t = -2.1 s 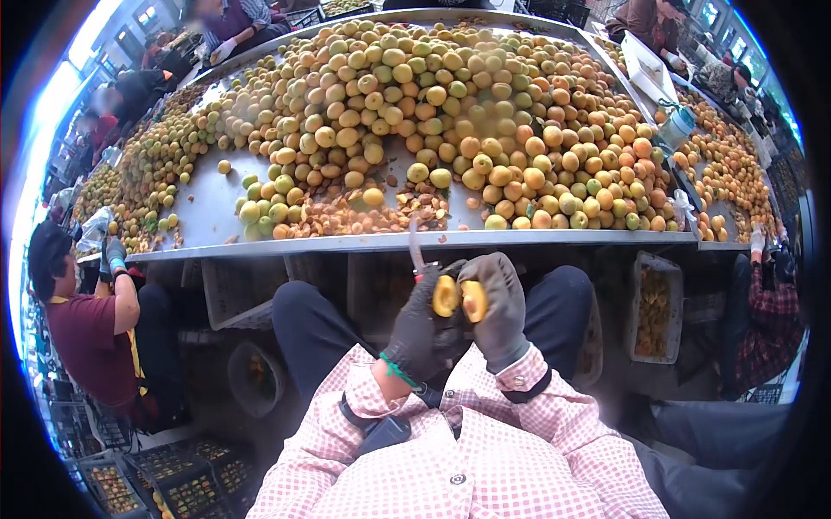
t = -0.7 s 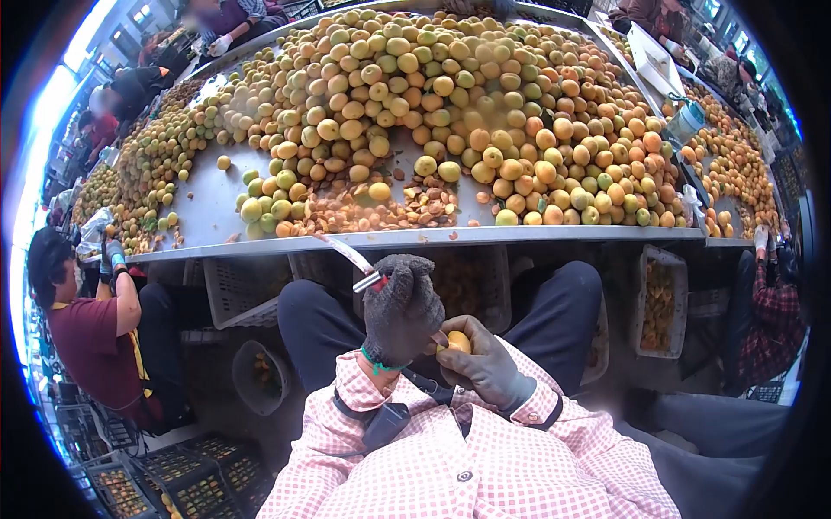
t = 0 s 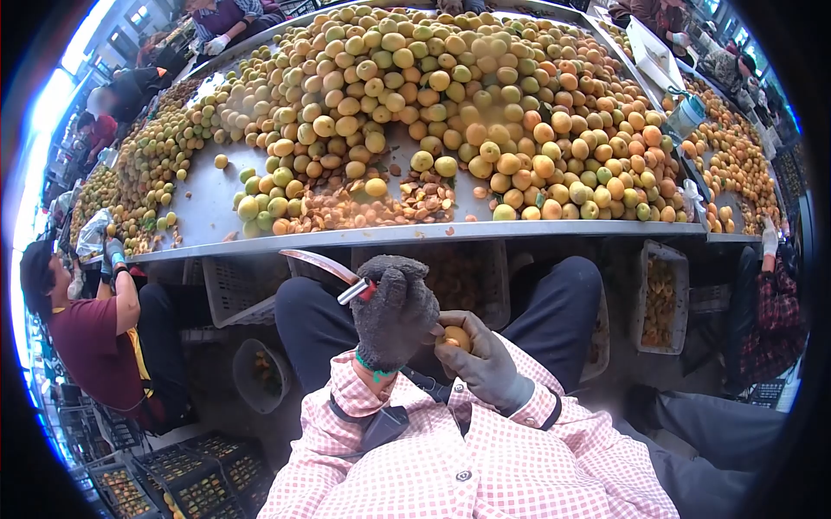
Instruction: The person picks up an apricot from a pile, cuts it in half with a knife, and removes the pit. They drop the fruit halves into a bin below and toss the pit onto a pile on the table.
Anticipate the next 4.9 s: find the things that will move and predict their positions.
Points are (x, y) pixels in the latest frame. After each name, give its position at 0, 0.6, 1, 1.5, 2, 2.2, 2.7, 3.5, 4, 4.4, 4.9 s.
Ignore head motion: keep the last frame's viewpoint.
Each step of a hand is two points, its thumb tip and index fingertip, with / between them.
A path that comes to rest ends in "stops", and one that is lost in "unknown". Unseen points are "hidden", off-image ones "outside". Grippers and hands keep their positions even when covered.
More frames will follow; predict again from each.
curved knife with red handle: (358, 285) (399, 276) (385, 272) (393, 265) (338, 253) (328, 264) (341, 264) (383, 262) (434, 294) (446, 304) (452, 302)
yellow-orange apricot: (454, 340) (453, 350) (456, 347) (463, 334) (463, 314) (423, 248) (434, 269) hidden hidden hidden hidden
yellow-green apricot: hidden hidden hidden hidden hidden hidden hidden (449, 160) (467, 278) (478, 300) (488, 299)
left hand: (386, 280)/(414, 271) (445, 276)/(460, 280) (433, 264)/(451, 266) (443, 254)/(460, 253) (369, 238)/(369, 258) (350, 251)/(353, 265) (363, 258)/(373, 258) (409, 261)/(416, 262) (447, 304)/(447, 279) (449, 318)/(446, 290) (467, 330)/(461, 305)
right hand: (441, 348)/(434, 325) (436, 361)/(432, 341) (433, 352)/(445, 321) (444, 331)/(453, 305) (463, 275)/(447, 287) (410, 202)/(411, 208) (430, 275)/(439, 262) (437, 168)/(447, 160) (454, 255)/(443, 256) (452, 319)/(451, 282) (457, 318)/(463, 288)

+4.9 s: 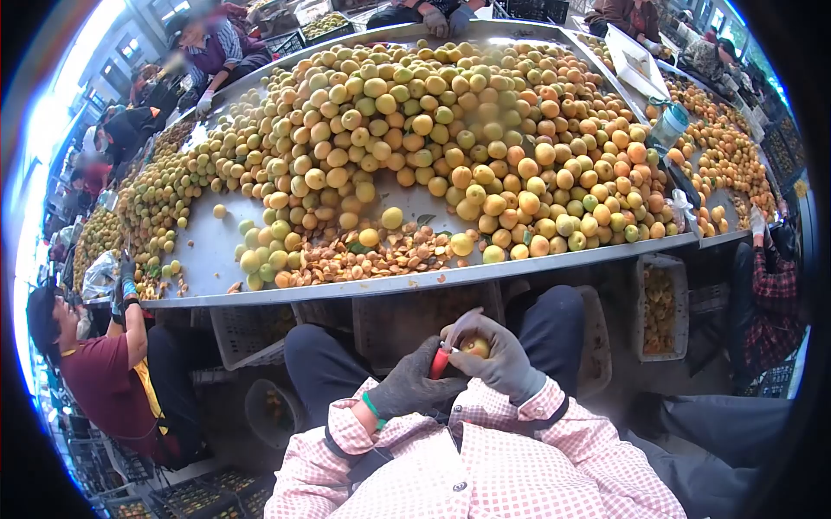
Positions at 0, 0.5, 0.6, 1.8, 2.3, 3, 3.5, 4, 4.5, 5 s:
curved knife with red handle: (444, 350) (444, 366) (446, 368) (432, 333) (439, 379) (445, 366) (410, 364) (449, 365) (451, 370) (444, 372)
yellow-green apricot: (475, 348) (472, 362) (472, 366) (492, 327) (484, 359) (477, 353) (488, 331) (493, 343) (493, 355) (491, 366)
left hand: (460, 374)/(453, 352) (454, 383)/(450, 357) (454, 387)/(450, 359) (441, 351)/(438, 338) (448, 388)/(451, 362) (449, 372)/(450, 354) (436, 373)/(435, 364) (459, 376)/(456, 354) (450, 377)/(455, 352) (452, 382)/(452, 359)
right hand: (448, 366)/(453, 339) (451, 391)/(452, 350) (452, 390)/(453, 348) (487, 342)/(486, 307) (467, 385)/(481, 342) (450, 374)/(458, 337) (480, 345)/(482, 299) (469, 364)/(478, 324) (475, 377)/(484, 343) (471, 388)/(477, 355)

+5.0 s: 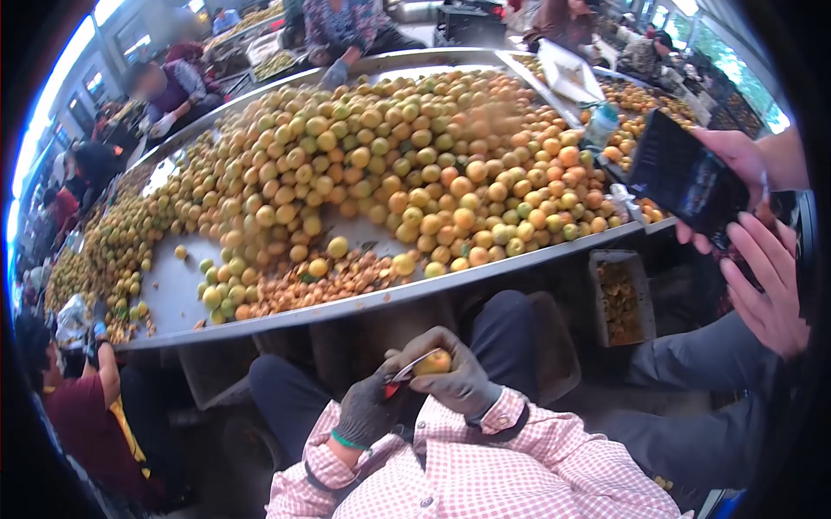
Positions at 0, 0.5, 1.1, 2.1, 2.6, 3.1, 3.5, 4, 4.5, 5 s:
curved knife with red handle: (396, 380) (392, 386) (385, 384) (339, 383) (316, 381) (349, 400) (353, 400) (386, 424) (394, 431) (399, 430)
yellow-green apricot: (432, 363) (429, 368) (413, 367) (391, 386) (423, 360) (395, 398) (389, 405) (396, 403) (401, 419) (399, 421)
left hand: (405, 389)/(402, 367) (403, 389)/(402, 367) (400, 387)/(392, 367) (369, 370)/(390, 356) (318, 378)/(338, 363) (387, 410)/(369, 380) (379, 406)/(373, 381) (405, 428)/(391, 388) (423, 448)/(401, 397) (415, 441)/(402, 399)
right hand: (416, 386)/(417, 355) (410, 388)/(412, 362) (387, 383)/(390, 364) (367, 407)/(364, 391) (404, 356)/(403, 353) (393, 376)/(376, 380) (381, 386)/(371, 393) (392, 387)/(393, 374) (392, 411)/(384, 389) (379, 425)/(376, 423)

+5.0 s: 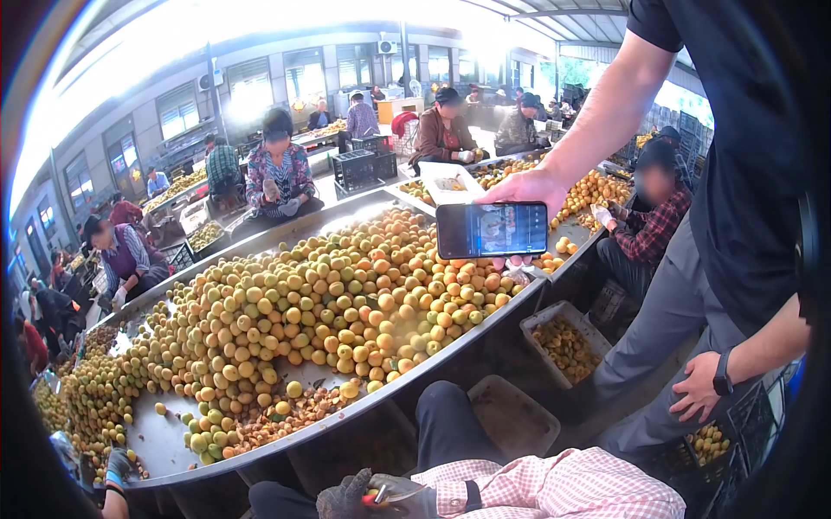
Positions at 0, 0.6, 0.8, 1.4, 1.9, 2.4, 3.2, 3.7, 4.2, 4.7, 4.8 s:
curved knife with red handle: (375, 498) (382, 499) (379, 490) (376, 475) (366, 479) (360, 474) (347, 448) (334, 444) (363, 441) (341, 441) (344, 449)
yellow-green apricot: (375, 494) (377, 494) (374, 488) (372, 477) (369, 473) (367, 462) (357, 456) (355, 460) (365, 461) (361, 460) (363, 453)
left hand: (396, 508)/(365, 470) (407, 507)/(375, 470) (393, 497)/(373, 465) (393, 490)/(363, 450) (381, 488)/(358, 452) (378, 470)/(366, 445) (374, 463)/(339, 430) (346, 449)/(338, 436) (392, 472)/(361, 432) (360, 447)/(349, 435) (357, 451)/(345, 435)
right hand: (362, 503)/(359, 503) (359, 500)/(358, 498) (366, 499)/(365, 497) (366, 460)/(356, 471) (361, 480)/(353, 467) (358, 444)/(360, 451) (351, 460)/(352, 453) (352, 438)/(357, 445) (357, 446)/(348, 449) (348, 440)/(360, 445) (356, 431)/(359, 438)

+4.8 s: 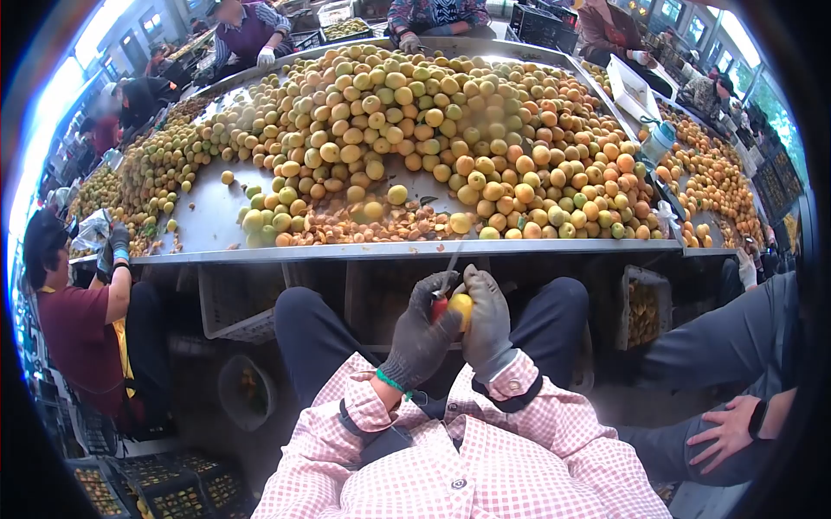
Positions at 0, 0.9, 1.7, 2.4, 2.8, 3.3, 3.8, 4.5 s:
curved knife with red handle: (441, 296) (447, 276) (376, 254) (326, 251) (344, 244) (362, 242) (380, 252) (418, 305)
orange apricot: hidden hidden hidden hidden hidden (461, 163) (452, 212) (478, 299)
left hand: (459, 307)/(451, 279) (445, 294)/(467, 294) (400, 260)/(398, 254) (338, 256)/(344, 242) (356, 249)/(358, 234) (376, 248)/(376, 240) (400, 264)/(392, 241) (437, 326)/(433, 302)
right hand: (465, 279)/(462, 289) (487, 268)/(475, 290) (452, 295)/(447, 289) (391, 325)/(370, 311) (402, 285)/(397, 264) (457, 167)/(462, 156) (473, 197)/(447, 195) (473, 291)/(462, 282)

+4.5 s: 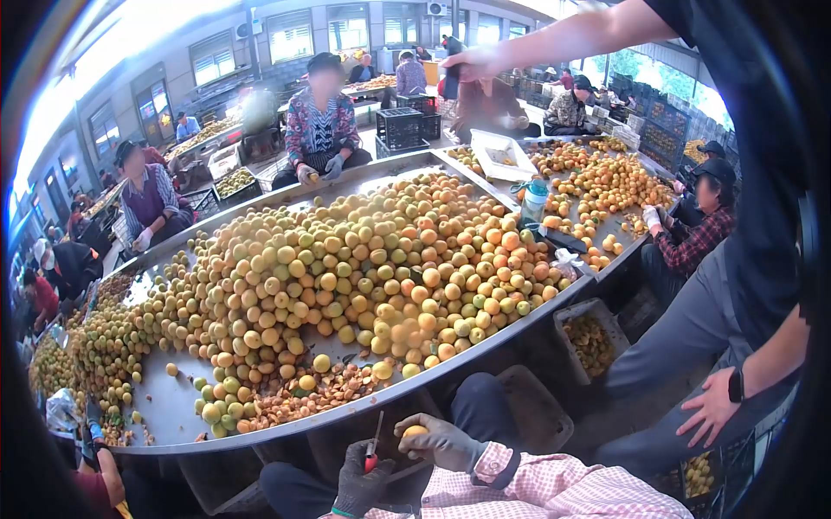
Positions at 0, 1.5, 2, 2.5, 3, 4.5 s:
curved knife with red handle: (373, 453) (373, 471) (401, 480) (411, 484) (411, 472) (407, 480)
orange apricot: (414, 436) (420, 448) (416, 466) (424, 469) (419, 457) (428, 461)
left hand: (395, 463)/(383, 446) (394, 481)/(385, 469) (423, 492)/(419, 481) (434, 495)/(428, 485) (434, 484)/(420, 463) (413, 483)/(413, 469)
right hand: (407, 434)/(398, 428) (422, 456)/(410, 438) (412, 484)/(397, 461) (419, 487)/(406, 468) (421, 475)/(398, 449) (424, 485)/(412, 459)

